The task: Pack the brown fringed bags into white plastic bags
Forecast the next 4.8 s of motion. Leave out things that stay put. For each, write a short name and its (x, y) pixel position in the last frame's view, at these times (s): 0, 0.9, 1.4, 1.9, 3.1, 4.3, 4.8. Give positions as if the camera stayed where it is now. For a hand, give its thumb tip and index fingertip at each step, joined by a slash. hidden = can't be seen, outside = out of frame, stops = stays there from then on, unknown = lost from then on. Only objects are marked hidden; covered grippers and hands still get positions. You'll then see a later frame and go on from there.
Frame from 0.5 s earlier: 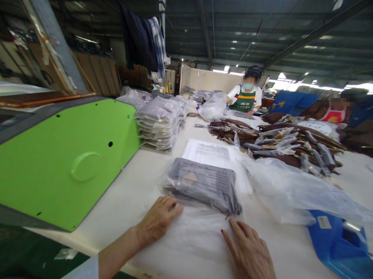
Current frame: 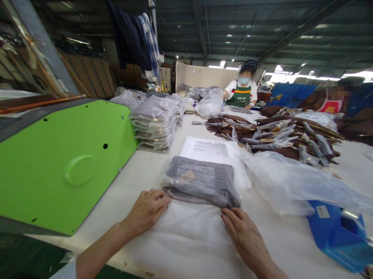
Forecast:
brown bag in a translucent white plastic bag: (197, 203) (199, 199) (200, 198) (201, 216) (204, 213) (200, 212) (204, 212)
left hand: (164, 206)/(170, 203) (145, 207)/(155, 198) (152, 197)/(156, 197) unknown
right hand: (224, 217)/(221, 211) (250, 225)/(236, 218) (244, 229)/(236, 216) (252, 233)/(252, 243) (248, 232)/(242, 231) (250, 219)/(251, 231) (311, 241)/(302, 244)

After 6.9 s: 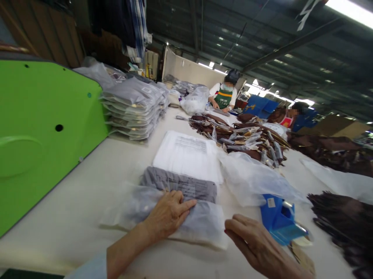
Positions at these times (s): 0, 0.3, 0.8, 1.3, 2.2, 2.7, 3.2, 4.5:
strip of clear tape: (225, 230) (208, 210) (210, 196) (209, 198) (208, 201) (208, 201) (208, 201) hidden
left hand: (187, 210)/(197, 202) (188, 210)/(197, 202) (187, 209)/(196, 201) (188, 210)/(196, 201) (134, 203)/(146, 191) (132, 199)/(143, 190) (132, 199)/(142, 188) (137, 203)/(148, 191)
right hand: (228, 233)/(232, 242) (211, 208)/(214, 216) (206, 200)/(213, 195) (196, 224)/(198, 204) (248, 224)/(246, 210) unknown

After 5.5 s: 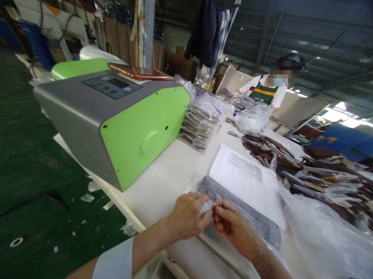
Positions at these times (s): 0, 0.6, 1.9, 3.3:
strip of clear tape: (213, 208) (211, 207) (205, 204) (206, 199)
left hand: (210, 211)/(208, 205) (209, 208)/(206, 209) (198, 210)/(209, 210) (197, 208)/(203, 199)
right hand: (216, 206)/(216, 210) (215, 208)/(214, 212) (208, 205)/(211, 213) (211, 200)/(214, 208)

